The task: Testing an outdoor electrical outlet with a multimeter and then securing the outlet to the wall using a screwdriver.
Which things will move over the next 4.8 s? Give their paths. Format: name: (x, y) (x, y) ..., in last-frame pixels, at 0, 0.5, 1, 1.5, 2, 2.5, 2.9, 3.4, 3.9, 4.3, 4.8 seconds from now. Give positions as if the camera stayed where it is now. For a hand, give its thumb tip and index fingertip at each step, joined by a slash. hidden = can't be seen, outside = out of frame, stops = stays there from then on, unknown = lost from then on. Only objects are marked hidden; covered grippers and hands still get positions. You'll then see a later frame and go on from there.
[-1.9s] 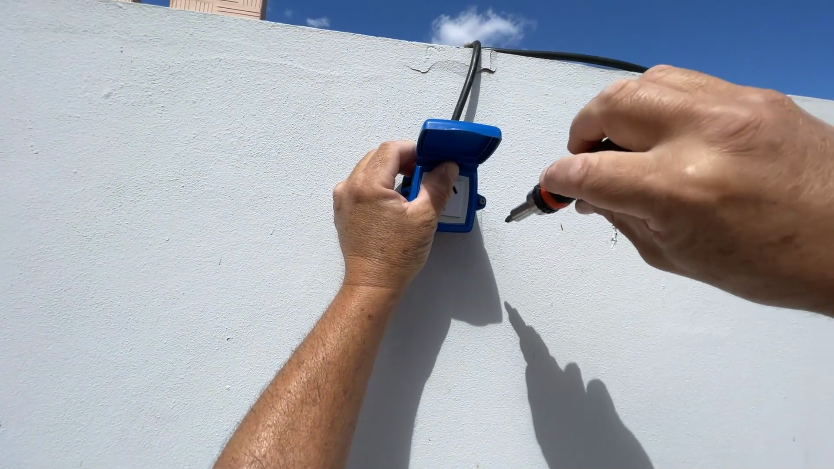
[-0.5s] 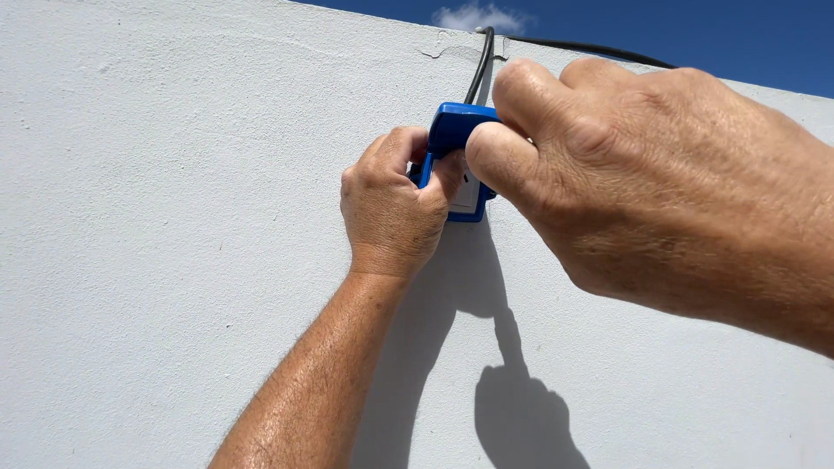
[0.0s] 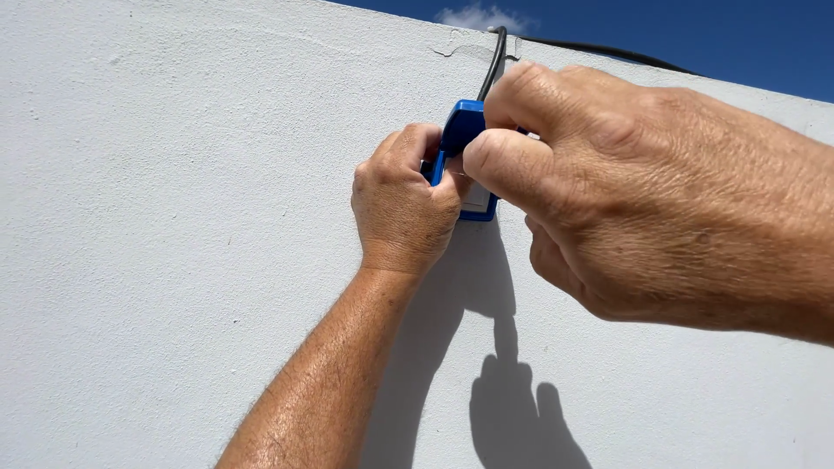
blue outdoor outlet with flip lid: (467, 172) (477, 162) (475, 159) (480, 163) (473, 151) (469, 134) (461, 137) (476, 152) (477, 161) (460, 154) (458, 147)
right hand: (553, 194)/(517, 177) (543, 186)/(544, 169) (541, 185)/(530, 167) (551, 194)/(595, 187) (573, 163)/(544, 185) (594, 153)/(569, 198) (573, 178)/(540, 196) (578, 181)/(546, 173) (541, 182)/(562, 164) (513, 193)/(534, 165) (523, 182)/(554, 171)

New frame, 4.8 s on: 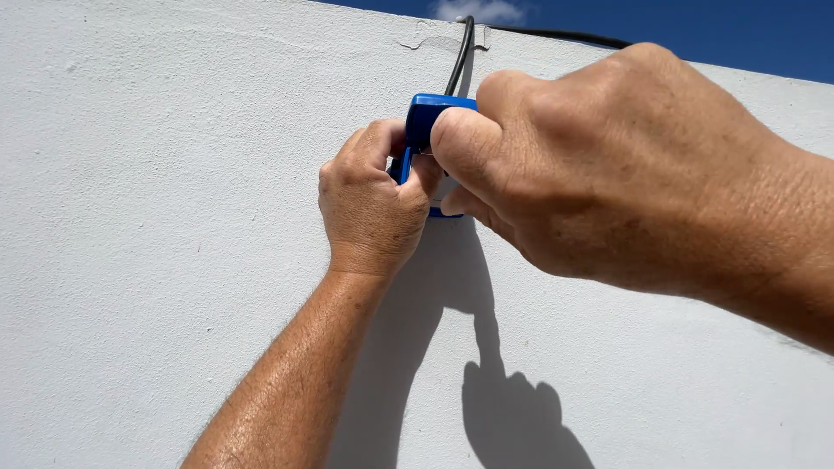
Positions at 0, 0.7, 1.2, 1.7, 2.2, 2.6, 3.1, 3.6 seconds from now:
black and orange screwdriver: hidden (487, 192) hidden hidden hidden (492, 171) hidden hidden
blue outdoor outlet with flip lid: (421, 141) (436, 160) (448, 165) (419, 145) (437, 161) (446, 154) (441, 155) (439, 160)
right hand: (475, 173)/(503, 160) (523, 173)/(504, 172) (499, 171)/(508, 151) (491, 168)/(503, 164) (511, 171)/(495, 174) (560, 152)/(550, 154) (472, 194)/(537, 162) (483, 172)/(547, 164)

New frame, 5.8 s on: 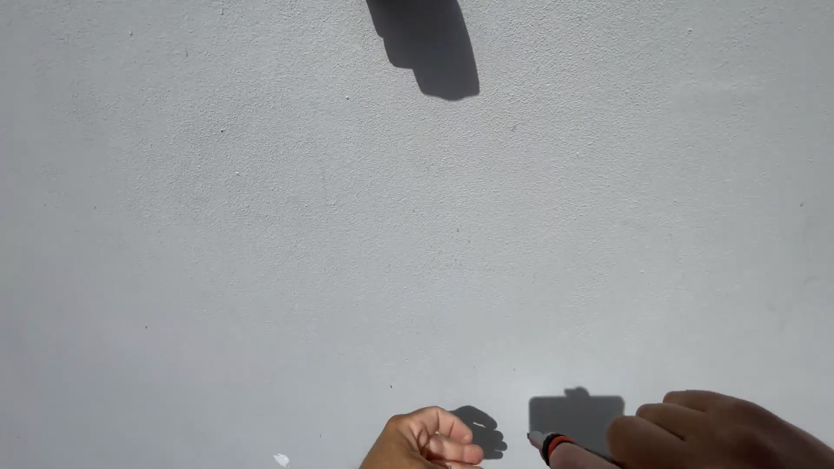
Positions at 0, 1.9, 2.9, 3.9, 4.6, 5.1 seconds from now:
black and orange screwdriver: (556, 448) (580, 308) (609, 188) outside outside outside
left hand: (467, 455)/(470, 441) (446, 281)/(450, 282) outside outside outside outside
right hand: outside/(582, 455) (531, 315)/(541, 328) (529, 214)/(577, 190) outside outside outside

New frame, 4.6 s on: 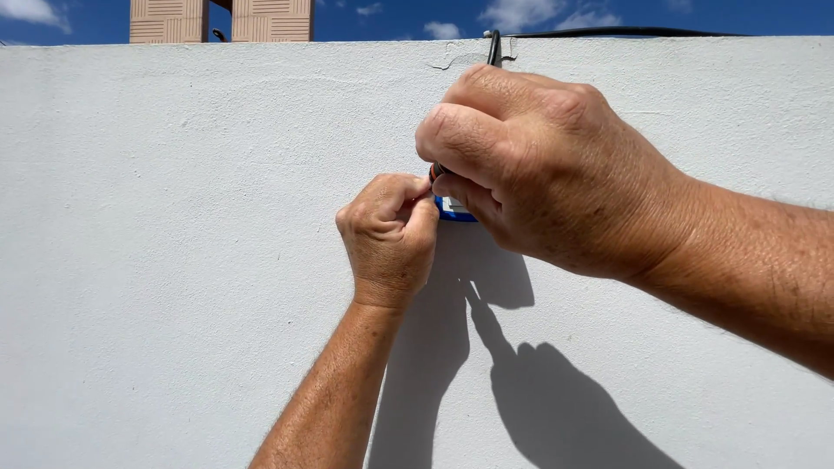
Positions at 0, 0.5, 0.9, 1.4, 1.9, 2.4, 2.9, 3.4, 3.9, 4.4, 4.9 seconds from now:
left hand: (419, 193)/(430, 197) (424, 190)/(435, 194) (426, 192)/(435, 200) (427, 199)/(436, 200) (427, 201)/(434, 200) (413, 219)/(406, 239) (419, 212)/(407, 242) (417, 228)/(404, 244) (417, 222)/(410, 243) (422, 225)/(405, 249) (422, 214)/(419, 234)
right hand: (439, 151)/(459, 164) (446, 150)/(463, 161) (451, 151)/(459, 159) (438, 176)/(412, 153) (460, 166)/(435, 165) (425, 177)/(426, 161) (445, 156)/(438, 158) (439, 192)/(408, 169) (437, 183)/(408, 166) (426, 192)/(395, 158) (421, 163)/(438, 151)

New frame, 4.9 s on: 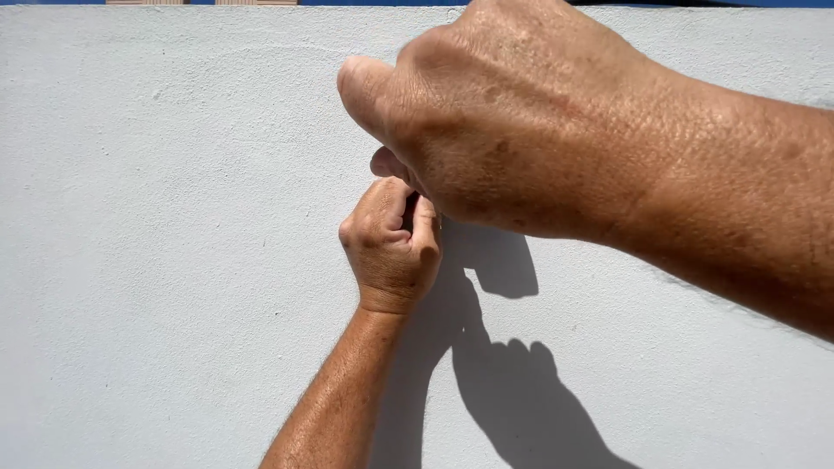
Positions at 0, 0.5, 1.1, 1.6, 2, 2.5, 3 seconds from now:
left hand: (416, 197)/(413, 219) (410, 202)/(402, 229) (423, 196)/(426, 205) (425, 212)/(398, 244) (421, 205)/(416, 227) (417, 206)/(405, 233) (411, 212)/(408, 231)
right hand: (418, 139)/(436, 126) (440, 140)/(427, 144) (459, 138)/(448, 148) (484, 208)/(421, 161) (477, 142)/(461, 139) (464, 134)/(468, 145) (380, 168)/(469, 146)

